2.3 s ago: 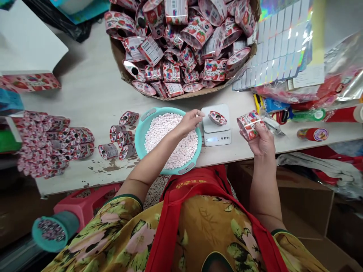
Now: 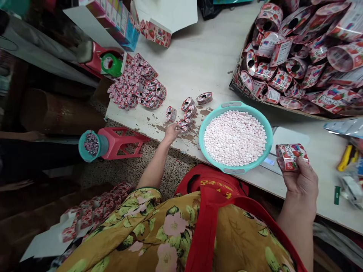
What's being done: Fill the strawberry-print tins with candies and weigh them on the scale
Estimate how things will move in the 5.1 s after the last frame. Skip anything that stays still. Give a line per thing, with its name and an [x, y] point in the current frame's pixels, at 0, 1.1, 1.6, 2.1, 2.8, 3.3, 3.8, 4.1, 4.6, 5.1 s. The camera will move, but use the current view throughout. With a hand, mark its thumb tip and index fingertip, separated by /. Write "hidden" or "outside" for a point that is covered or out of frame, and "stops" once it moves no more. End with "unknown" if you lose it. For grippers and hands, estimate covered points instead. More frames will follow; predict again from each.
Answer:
strawberry-print tin: [292, 157] [250, 146] [243, 144] [245, 143] [254, 147] [260, 147] [302, 150] [299, 150] [297, 147] [297, 147]
strawberry-print tin: [335, 98] [335, 98] [335, 98] [335, 98] [335, 98] [335, 98] [335, 98] [338, 104] [293, 157] [258, 172]
left hand: [180, 131]/[181, 128] [244, 123]/[240, 129] [256, 119]/[246, 126] [262, 117]/[252, 130] [279, 118]/[267, 130] [280, 111]/[270, 125] [290, 108]/[288, 110] [341, 113]/[358, 99] [290, 159]/[298, 144] [247, 140]/[242, 138]
right hand: [296, 159]/[300, 153] [244, 148]/[249, 141] [240, 147]/[243, 138] [241, 146]/[246, 138] [250, 147]/[254, 140] [256, 146]/[262, 137] [303, 150]/[309, 147] [302, 150]/[315, 147] [318, 157]/[302, 149] [259, 170]/[260, 163]

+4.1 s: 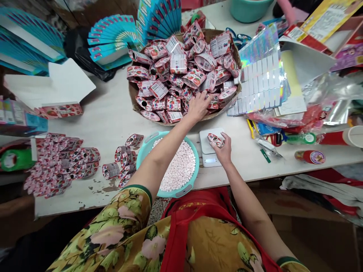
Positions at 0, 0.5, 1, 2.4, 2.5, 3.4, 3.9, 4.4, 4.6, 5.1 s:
strawberry-print tin: [216, 141] [214, 140] [214, 140] [214, 140] [214, 140] [214, 140] [214, 140] [216, 141] [213, 139] [108, 130]
strawberry-print tin: [211, 101] [198, 156] [188, 181] [174, 164] [174, 163] [178, 161] [204, 160] [237, 163] [238, 157] [212, 139]
left hand: [213, 107]/[214, 96] [192, 162]/[192, 147] [178, 155]/[176, 155] [156, 146]/[158, 154] [156, 146]/[158, 155] [147, 138]/[155, 148] [198, 144]/[192, 148] [218, 143]/[216, 139] [214, 144]/[213, 143] [110, 134]/[107, 136]
right hand: [212, 142]/[220, 134] [198, 153]/[197, 148] [179, 184]/[185, 173] [164, 169]/[166, 161] [164, 169]/[167, 161] [170, 169]/[174, 158] [198, 164]/[202, 154] [231, 163]/[237, 157] [232, 158]/[239, 153] [212, 136]/[220, 128]

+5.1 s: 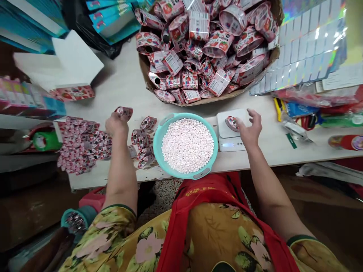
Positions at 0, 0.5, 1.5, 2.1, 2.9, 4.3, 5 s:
strawberry-print tin: [124, 113] [134, 120] stops
strawberry-print tin: [233, 123] [233, 124] hidden [123, 132] stops
strawberry-print tin: [219, 82] [212, 84] [254, 145] [214, 146] [194, 151] [198, 144] [202, 143]
left hand: [125, 117]/[123, 119] [135, 121]/[137, 124] unknown
right hand: [236, 118]/[246, 109] [200, 81]/[210, 72] [251, 145]/[259, 139] [205, 152]/[211, 141] [188, 154]/[188, 146] [194, 147]/[194, 139] [198, 149]/[200, 137]

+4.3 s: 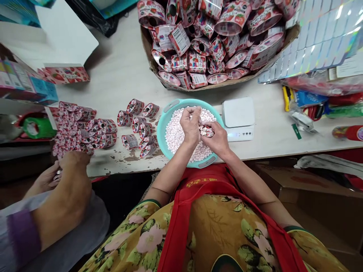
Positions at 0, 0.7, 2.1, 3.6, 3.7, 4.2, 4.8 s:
strawberry-print tin: [206, 131] [213, 129] [242, 112] stops
strawberry-print tin: hidden hidden [217, 150] [203, 136] [204, 135] [206, 135] [219, 142]
left hand: [204, 105]/[200, 114] [192, 111]/[191, 115] [206, 127]/[200, 124] [195, 109]/[193, 121] [196, 109]/[194, 121] [199, 109]/[198, 122] [184, 108]/[187, 116]
right hand: [202, 134]/[203, 126] [209, 135]/[211, 123] [215, 154]/[216, 143] [196, 138]/[197, 130] [197, 138]/[198, 130] [200, 138]/[200, 129] [213, 147]/[216, 136]

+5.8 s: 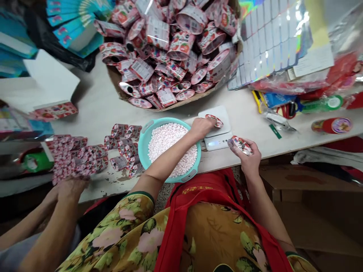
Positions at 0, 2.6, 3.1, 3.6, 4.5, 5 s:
strawberry-print tin: [214, 121] [130, 120] stops
strawberry-print tin: [241, 145] [215, 123] [215, 123] [217, 123] [201, 151] [193, 151]
strawberry-print tin: [220, 65] hidden [259, 162] [258, 152] [246, 144] [246, 144]
left hand: [214, 125]/[214, 124] [218, 120]/[219, 122] [229, 162]/[232, 161] [215, 126]/[214, 127] [187, 132]/[194, 144] [173, 131]/[185, 144]

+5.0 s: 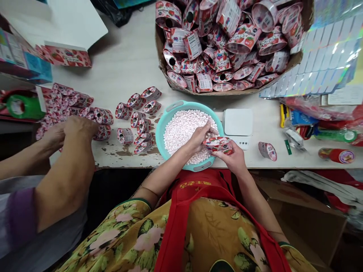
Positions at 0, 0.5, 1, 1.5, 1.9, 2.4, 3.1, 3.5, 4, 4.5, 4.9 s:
strawberry-print tin: [218, 144] [222, 137] [155, 95] [162, 99] stops
strawberry-print tin: [268, 151] [268, 151] [268, 151] [286, 149] [229, 142] [198, 143] [197, 139] [202, 137] [204, 137] [209, 139] [208, 136]
left hand: [212, 118]/[217, 135] [215, 129]/[213, 132] [158, 97]/[155, 102] [167, 108]/[166, 114] [197, 124]/[194, 126] [183, 122]/[184, 127] [188, 114]/[187, 124] [195, 113]/[195, 124] [197, 110]/[200, 122] [209, 112]/[208, 126] [189, 104]/[196, 121]
right hand: [212, 152]/[218, 143] [213, 144]/[220, 136] [283, 145]/[294, 143] [280, 147]/[289, 146] [228, 143]/[232, 135] [196, 146]/[195, 138] [193, 143]/[194, 134] [196, 141]/[198, 135] [200, 141]/[200, 132] [201, 143]/[203, 137] [203, 143]/[206, 132]

